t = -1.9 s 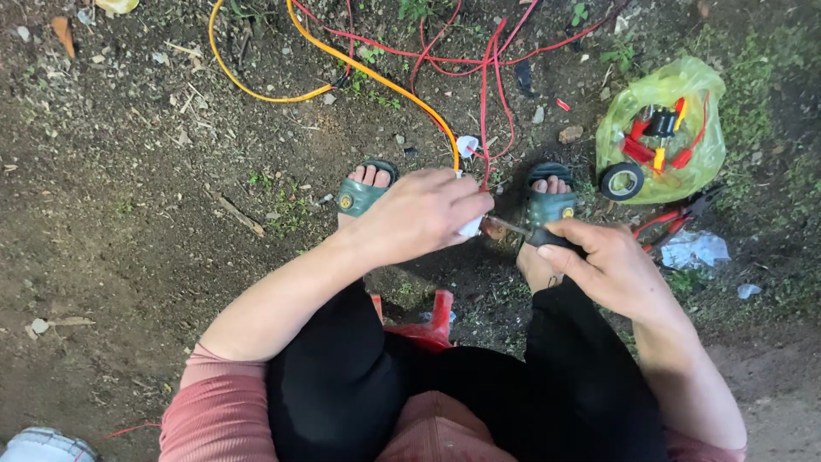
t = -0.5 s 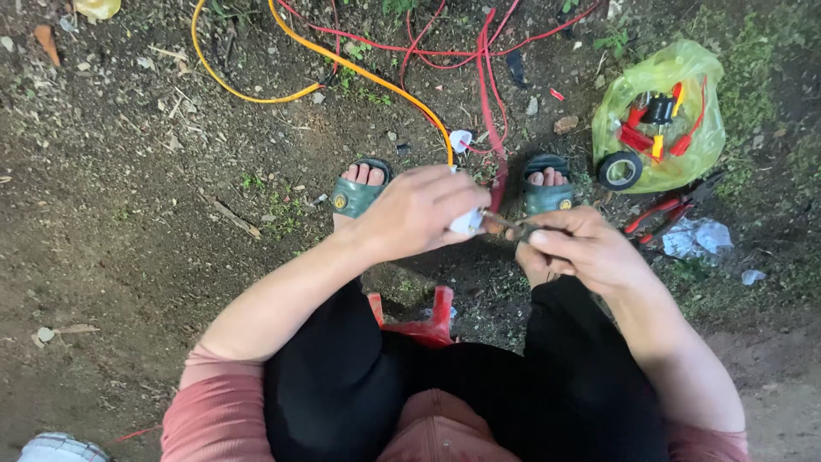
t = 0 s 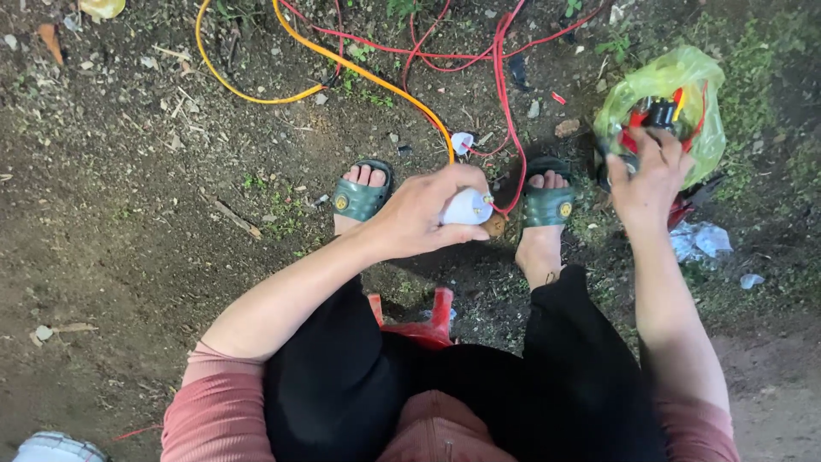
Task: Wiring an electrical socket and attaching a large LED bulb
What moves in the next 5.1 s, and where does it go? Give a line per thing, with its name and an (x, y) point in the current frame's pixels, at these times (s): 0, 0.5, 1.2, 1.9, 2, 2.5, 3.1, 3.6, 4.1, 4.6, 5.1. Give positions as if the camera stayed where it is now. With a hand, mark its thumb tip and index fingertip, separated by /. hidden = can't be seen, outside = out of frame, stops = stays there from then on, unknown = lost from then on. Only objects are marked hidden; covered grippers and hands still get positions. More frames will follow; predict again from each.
white lamp socket body: (467, 207) (475, 197) (482, 210) (483, 215) (483, 215) (483, 220) (483, 222) (483, 213) (481, 209) (477, 201) (475, 208)
red electrical wire: (511, 128) (525, 133) (541, 124) (526, 129) (531, 129) (533, 129) (538, 128) (544, 131) (529, 133) (557, 130) (554, 131)
left hand: (484, 239)/(480, 191) (481, 220)/(491, 171) (482, 220)/(502, 190) (492, 233)/(506, 194) (492, 231)/(505, 193) (492, 235)/(507, 203) (489, 239)/(507, 204) (477, 219)/(503, 190) (475, 218)/(501, 187) (473, 212)/(497, 178) (483, 228)/(494, 185)
right hand: (611, 157)/(634, 129) (515, 209)/(509, 198) (511, 205)/(515, 191) (513, 213)/(510, 203) (507, 215)/(511, 207) (504, 216)/(506, 212) (505, 219)/(506, 213) (543, 209)/(528, 198) (525, 224)/(518, 214) (532, 215)/(524, 202) (518, 217)/(513, 206)

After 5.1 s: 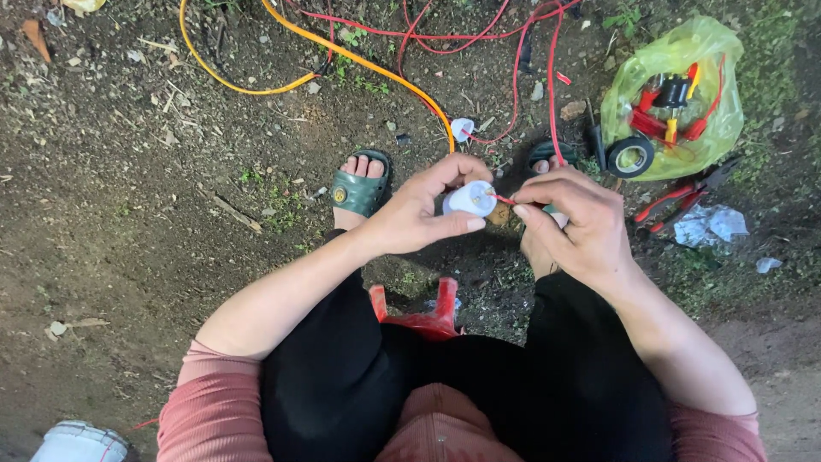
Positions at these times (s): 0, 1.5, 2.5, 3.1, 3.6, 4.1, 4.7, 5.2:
white lamp socket body: (471, 200) (457, 211) (470, 206) (472, 207) stops
red electrical wire: (553, 115) (497, 128) (571, 130) stops
left hand: (479, 221)/(491, 175) (482, 239)/(491, 198) (480, 228)/(493, 180) (479, 225)/(491, 181) (480, 226)/(491, 181) (486, 226)/(492, 180) stops
right hand: (517, 208)/(510, 197) (516, 224)/(509, 219) (501, 217)/(503, 222) (498, 217)/(498, 222) (496, 216)/(499, 220) (502, 210)/(505, 218) (505, 209)/(509, 222) (507, 208)/(510, 224)

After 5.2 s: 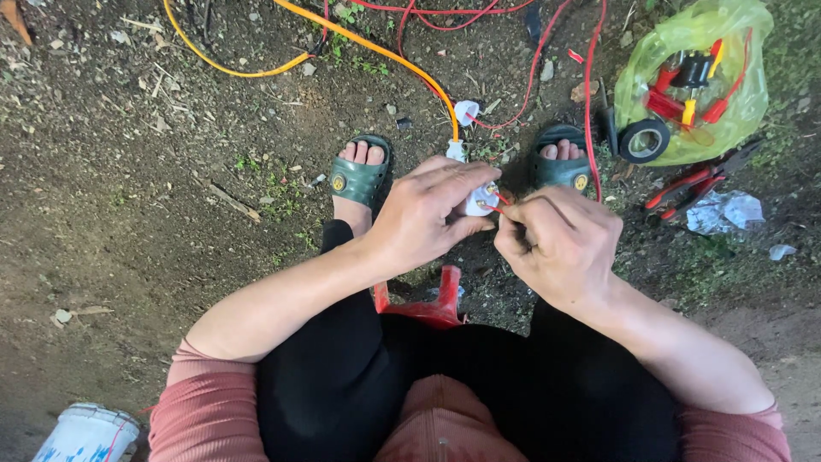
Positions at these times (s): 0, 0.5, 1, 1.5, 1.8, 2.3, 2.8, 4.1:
white lamp socket body: (482, 199) (482, 195) (475, 187) (479, 185) (475, 189) (462, 174) (470, 178) (467, 181)
black-handled screwdriver: (611, 121) (611, 121) (611, 121) (611, 121) (611, 121) (611, 121) (607, 117) (544, 220)
red electrical wire: (588, 122) (586, 123) (579, 123) (574, 123) (568, 123) (545, 124) (548, 124) (540, 114)
left hand: (494, 222)/(498, 170) (494, 217)/(506, 165) (490, 214)/(496, 158) (487, 208)/(497, 155) (490, 214)/(505, 159) (474, 194)/(482, 130) (482, 197)/(496, 141) (477, 199)/(487, 152)
right hand: (513, 202)/(517, 219) (507, 203)/(511, 218) (499, 202)/(501, 208) (492, 207)/(495, 209) (484, 213)/(490, 214) (689, 100)/(703, 82) (605, 139)/(619, 133) (582, 234)/(581, 216)

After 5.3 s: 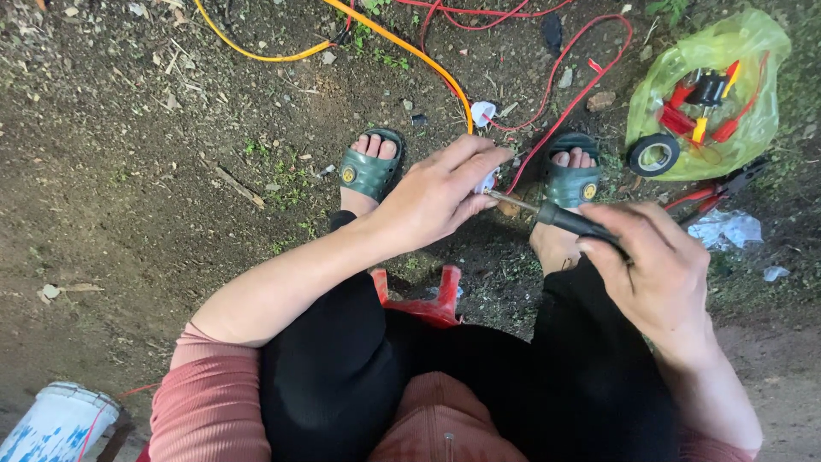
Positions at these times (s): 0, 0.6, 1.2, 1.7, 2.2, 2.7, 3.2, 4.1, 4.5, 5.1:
right hand: (585, 240)/(588, 208) (587, 227)/(589, 220) (568, 244)/(587, 211) (586, 225)/(588, 210) (579, 226)/(589, 204) (568, 230)/(584, 197) (564, 235)/(581, 203) (565, 231)/(580, 207) (571, 228)/(583, 211) (556, 238)/(570, 211)

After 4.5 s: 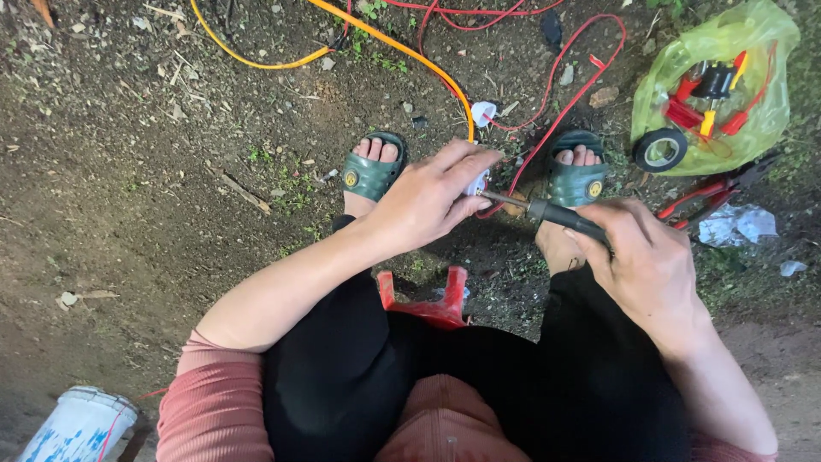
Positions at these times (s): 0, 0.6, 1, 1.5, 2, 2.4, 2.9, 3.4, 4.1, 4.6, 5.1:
white lamp socket body: (477, 184) (477, 182) (480, 188) (479, 188) (471, 188) (468, 203) (467, 205) (468, 206) (469, 202) (459, 212) hidden
black-handled screwdriver: (549, 212) (547, 218) (547, 221) (545, 221) (544, 220) (541, 229) (538, 233) (536, 231) (535, 230) (509, 240) (509, 234)
red electrical wire: (564, 112) (563, 111) (570, 111) (568, 113) (569, 112) (577, 120) (580, 120) (583, 121) (577, 116) (576, 120) (565, 119)
left hand: (487, 202)/(496, 156) (487, 200)/(497, 154) (486, 206)/(501, 161) (487, 206)/(499, 161) (489, 213)/(495, 167) (486, 237)/(490, 184) (484, 236)/(483, 188) (485, 238)/(482, 191) (484, 235)/(482, 184) (447, 217)/(459, 195) (454, 180)/(451, 186)
right hand: (574, 228)/(586, 210) (559, 238)/(573, 211) (555, 232)/(560, 213) (554, 237)/(562, 214) (552, 234)/(560, 214) (540, 240)/(553, 218) (539, 245)/(543, 223) (534, 243)/(532, 218) (533, 242)/(524, 205) (510, 252)/(501, 225) (508, 248)/(494, 231)

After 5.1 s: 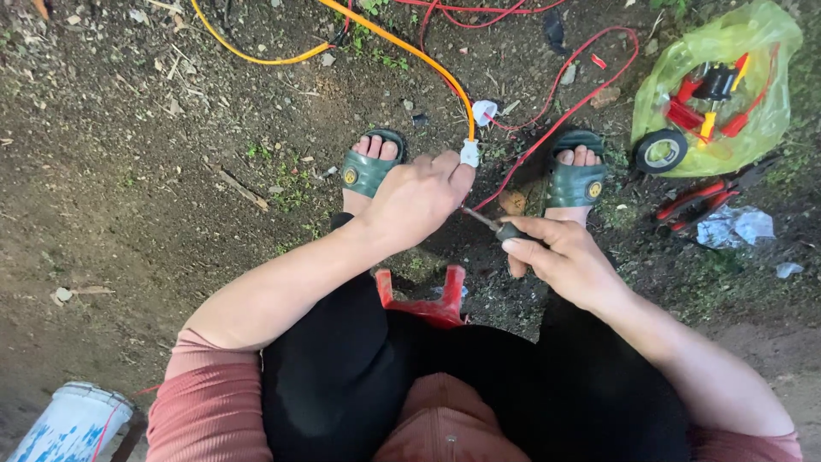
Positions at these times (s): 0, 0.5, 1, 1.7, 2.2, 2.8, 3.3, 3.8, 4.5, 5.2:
white lamp socket body: hidden hidden hidden (466, 183) (438, 152) (463, 179) (446, 206) (439, 210) (443, 207) (428, 124)
black-handled screwdriver: (509, 232) (502, 228) (505, 233) (517, 224) (693, 136) (691, 148) stops
white socket cap: (484, 113) (484, 113) (484, 113) (484, 113) (484, 113) (484, 113) (484, 113) (484, 113) (474, 177) (550, 187)
red electrical wire: (567, 117) (568, 115) (573, 117) (582, 112) (545, 102) (569, 111) (598, 128) (610, 126) (519, 103) (363, 110)
left hand: (454, 177)/(452, 183) (451, 178)/(451, 184) (454, 177)/(453, 184) (465, 174)/(465, 165) (458, 172)/(450, 138) (478, 199)/(482, 167) (444, 230)/(455, 196) (433, 234)/(449, 195) (444, 228)/(466, 176) (171, 11)/(230, 37)
right hand: (508, 246)/(494, 229) (501, 240)/(495, 213) (507, 236)/(493, 224) (516, 215)/(495, 212) (680, 151)/(707, 133) (478, 214)/(487, 198) (492, 222)/(498, 220) (490, 137)/(493, 106) (472, 194)/(464, 157) (541, 206)/(538, 172)

